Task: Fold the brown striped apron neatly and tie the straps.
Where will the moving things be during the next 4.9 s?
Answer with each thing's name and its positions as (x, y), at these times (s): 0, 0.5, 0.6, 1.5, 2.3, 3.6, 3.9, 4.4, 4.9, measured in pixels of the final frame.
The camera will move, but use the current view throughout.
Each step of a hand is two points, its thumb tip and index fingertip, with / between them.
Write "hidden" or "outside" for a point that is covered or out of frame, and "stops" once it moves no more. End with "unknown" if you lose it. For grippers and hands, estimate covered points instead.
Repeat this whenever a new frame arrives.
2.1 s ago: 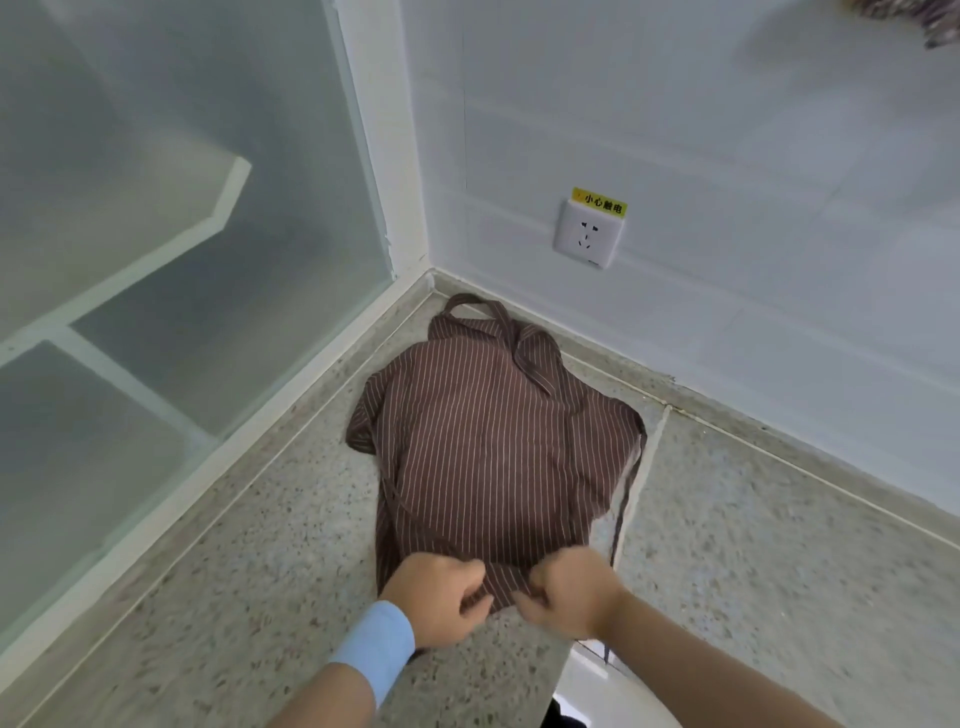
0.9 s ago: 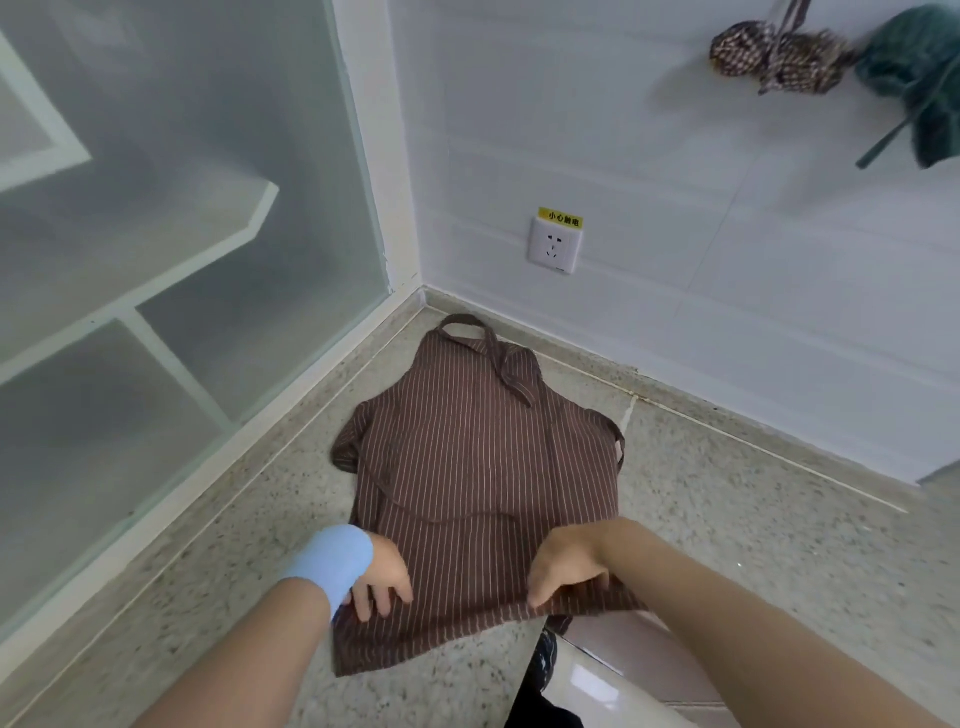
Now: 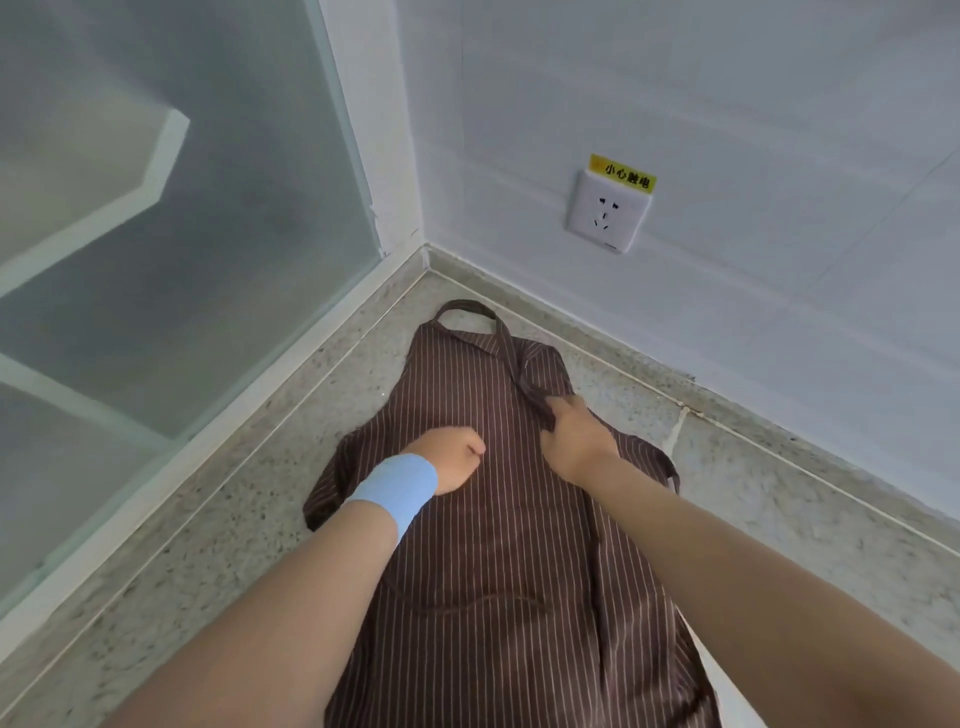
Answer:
brown striped apron: (502, 533) (507, 514) (508, 519) (503, 558) (512, 515) (518, 529) (520, 554) (537, 542) (546, 541)
left hand: (472, 448)/(483, 445) (500, 431)/(512, 388) (482, 432)/(486, 438) (418, 479)/(428, 459) (406, 389)/(414, 382) (399, 560)/(411, 578) (399, 618)/(427, 603) (455, 607)/(456, 588) (432, 593)/(433, 603)
right hand: (547, 430)/(551, 398) (523, 400)/(515, 409) (532, 402)/(530, 416) (548, 459)/(545, 434) (589, 385)/(572, 378) (501, 579)/(475, 516) (411, 589)/(426, 559) (518, 571)/(518, 571) (477, 627)/(481, 581)

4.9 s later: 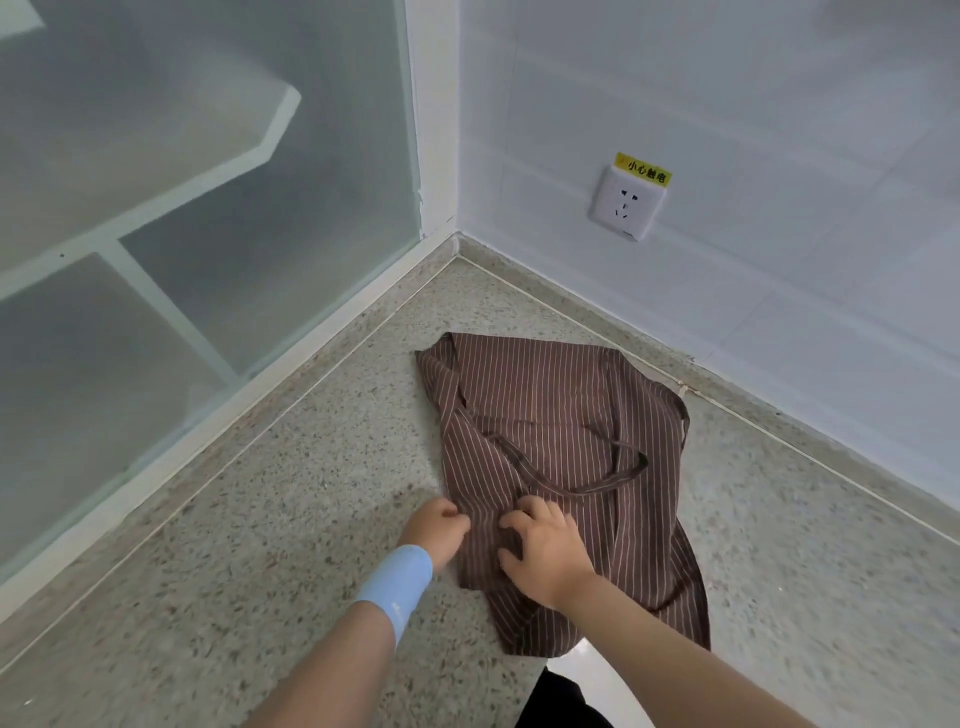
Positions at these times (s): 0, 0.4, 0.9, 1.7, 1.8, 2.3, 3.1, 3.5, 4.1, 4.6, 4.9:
brown striped apron: (562, 480) (536, 490) (571, 500) (553, 484) (555, 480) (539, 464) (545, 460) (549, 450) (547, 442) (545, 441) (556, 444)
left hand: (461, 520)/(461, 529) (384, 490)/(403, 479) (571, 580)/(571, 555) (466, 427)/(470, 421) (487, 418)/(493, 396) (463, 471)/(465, 393) (444, 371)/(457, 378) (498, 357)/(514, 325) (471, 351)/(470, 333) (472, 378)/(457, 341) (498, 395)/(487, 360)
right hand: (500, 548)/(502, 515) (489, 550)/(460, 531) (575, 530)/(597, 539) (541, 423)/(528, 395) (530, 413)/(522, 382) (491, 391)/(478, 369) (522, 390)/(524, 395) (541, 305)/(538, 312) (576, 338)/(546, 306) (531, 364)/(533, 368) (579, 390)/(581, 399)

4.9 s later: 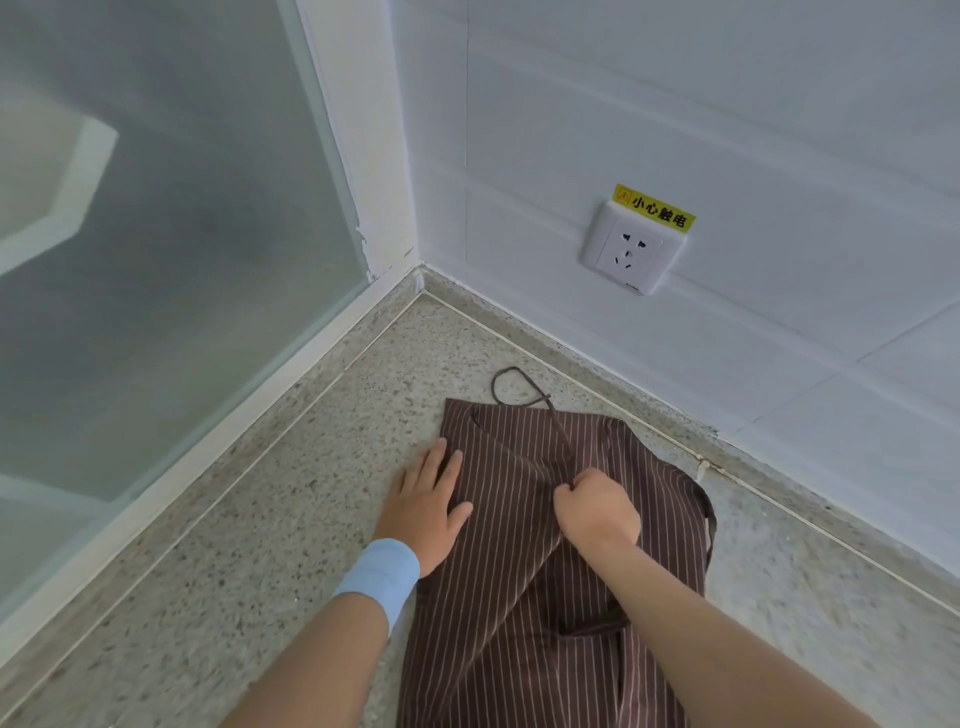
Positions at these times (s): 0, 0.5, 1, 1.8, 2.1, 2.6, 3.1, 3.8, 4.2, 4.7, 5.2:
brown striped apron: (543, 563) (547, 556) (539, 591) (546, 646) (549, 647) (548, 649) (554, 618) (528, 689) (472, 661) (484, 639) (485, 637)
left hand: (467, 496)/(454, 444) (474, 467)/(461, 420) (455, 579)/(461, 564) outside/(413, 676) outside/(433, 679) outside/(476, 695) outside/(587, 727) (505, 727)/(499, 698) outside (490, 641)/(489, 572) (517, 535)/(520, 532)
right hand: (571, 485)/(574, 494) (573, 465)/(579, 467) (552, 607)/(542, 632) outside/(534, 715) outside outside/(657, 719) outside outside outside/(503, 652) (601, 582)/(610, 520) (507, 508)/(478, 502)

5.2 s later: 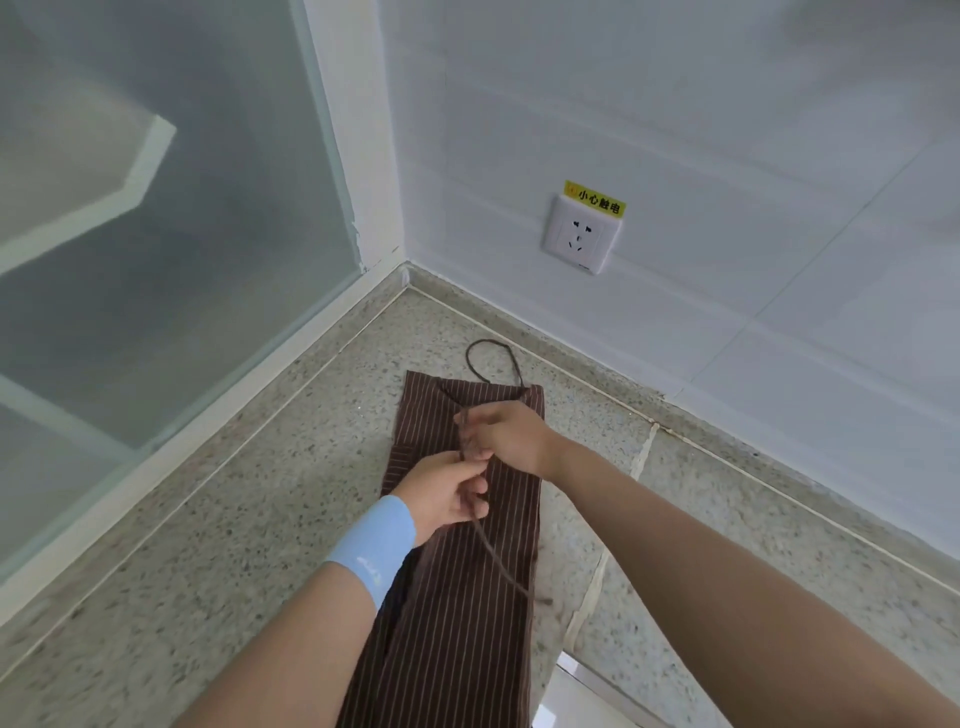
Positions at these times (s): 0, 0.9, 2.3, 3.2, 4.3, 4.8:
brown striped apron: (465, 548) (458, 527) (467, 623) (504, 577) (502, 524) (495, 528)
left hand: (491, 464)/(494, 466) (416, 493)/(424, 460) outside/(476, 717) (472, 528)/(484, 506) (441, 469)/(437, 452) (432, 582)/(432, 585)
right hand: (482, 443)/(458, 439) (501, 462)/(498, 406) (543, 714)/(552, 713) (567, 506)/(563, 518) (568, 458)/(575, 457) (561, 562)/(581, 529)

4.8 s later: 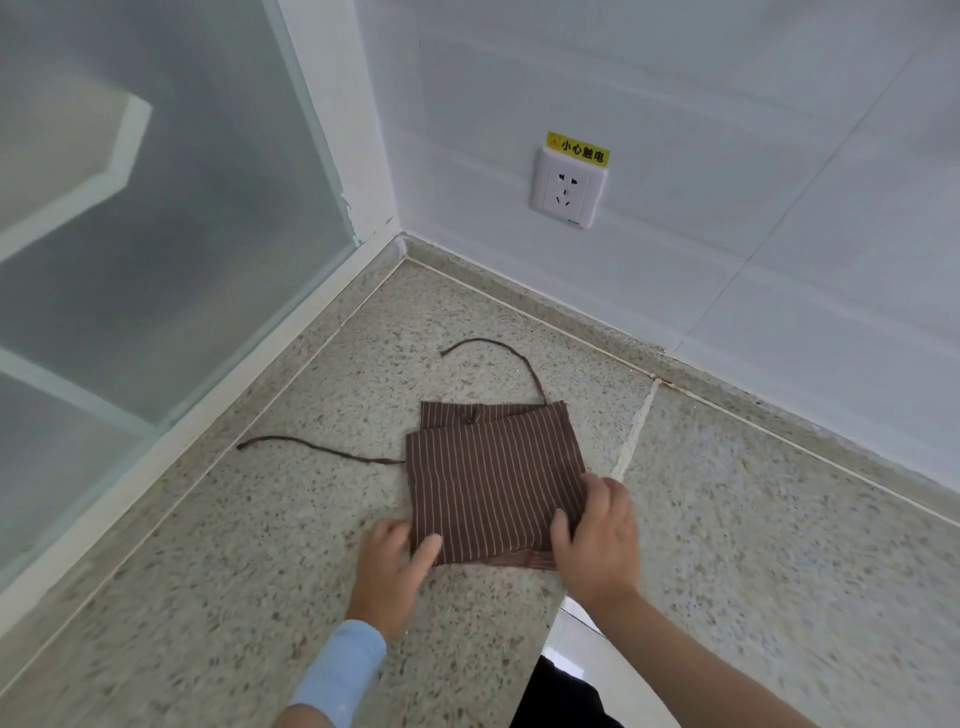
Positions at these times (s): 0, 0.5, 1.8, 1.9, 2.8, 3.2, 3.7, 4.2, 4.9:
brown striped apron: (495, 485) (492, 510) (498, 520) (497, 521) (508, 511) (516, 504) (507, 503) (508, 495) (496, 487)
left hand: (434, 534)/(436, 539) (423, 547)/(408, 526) (495, 621)/(482, 599) (503, 647)/(479, 588) (465, 486)/(450, 492) (498, 510)/(521, 467) (480, 508)/(474, 467) (488, 549)/(489, 521) (454, 502)/(443, 490)
right hand: (561, 514)/(581, 483) (569, 530)/(587, 494) (530, 629)/(533, 597) (554, 624)/(537, 595) (554, 491)/(552, 466) (544, 465)/(546, 449) (540, 505)/(531, 463) (531, 541)/(538, 523) (538, 485)/(541, 461)

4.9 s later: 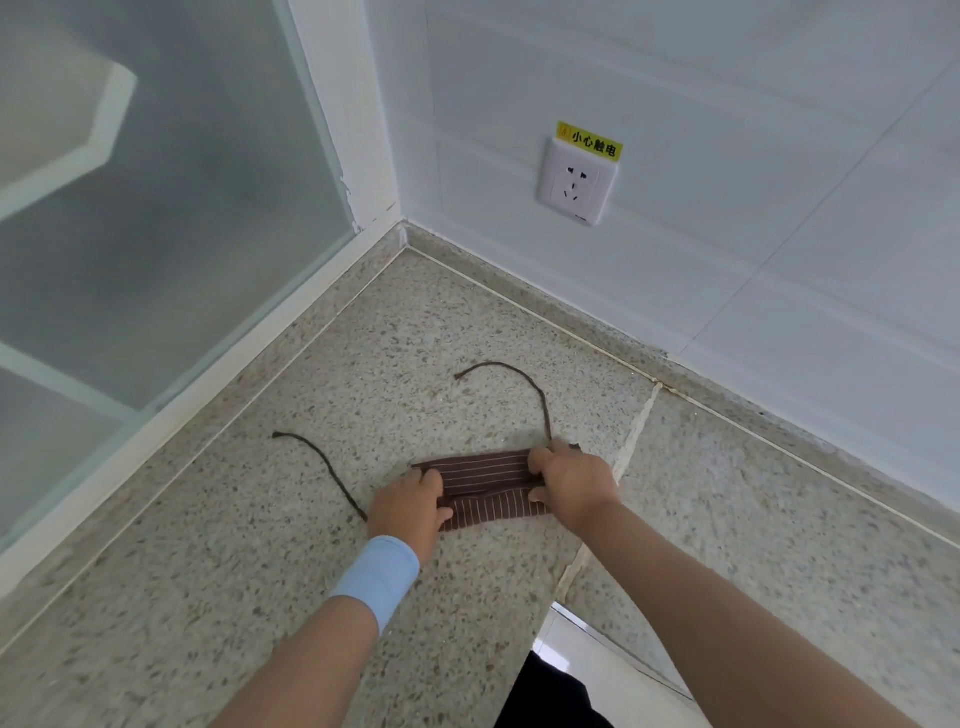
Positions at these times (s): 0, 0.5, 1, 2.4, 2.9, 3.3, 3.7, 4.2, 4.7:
brown striped apron: (489, 488) (497, 482) (503, 471) (496, 490) (498, 501) (585, 570) (573, 589) (375, 437) (360, 355)
left hand: (445, 501)/(434, 489) (481, 544)/(479, 491) (455, 476)/(459, 459) (493, 500)/(504, 483) (526, 498)/(512, 419) (668, 683)/(655, 496) (713, 700)/(597, 395) (433, 556)/(451, 414) (411, 452)/(392, 391)
right hand: (532, 487)/(536, 462) (533, 518)/(520, 492) (549, 469)/(544, 451) (552, 451)/(525, 400) (546, 453)/(543, 421) (620, 489)/(602, 496) (498, 536)/(497, 493) (511, 421)/(361, 377) (485, 456)/(488, 458)

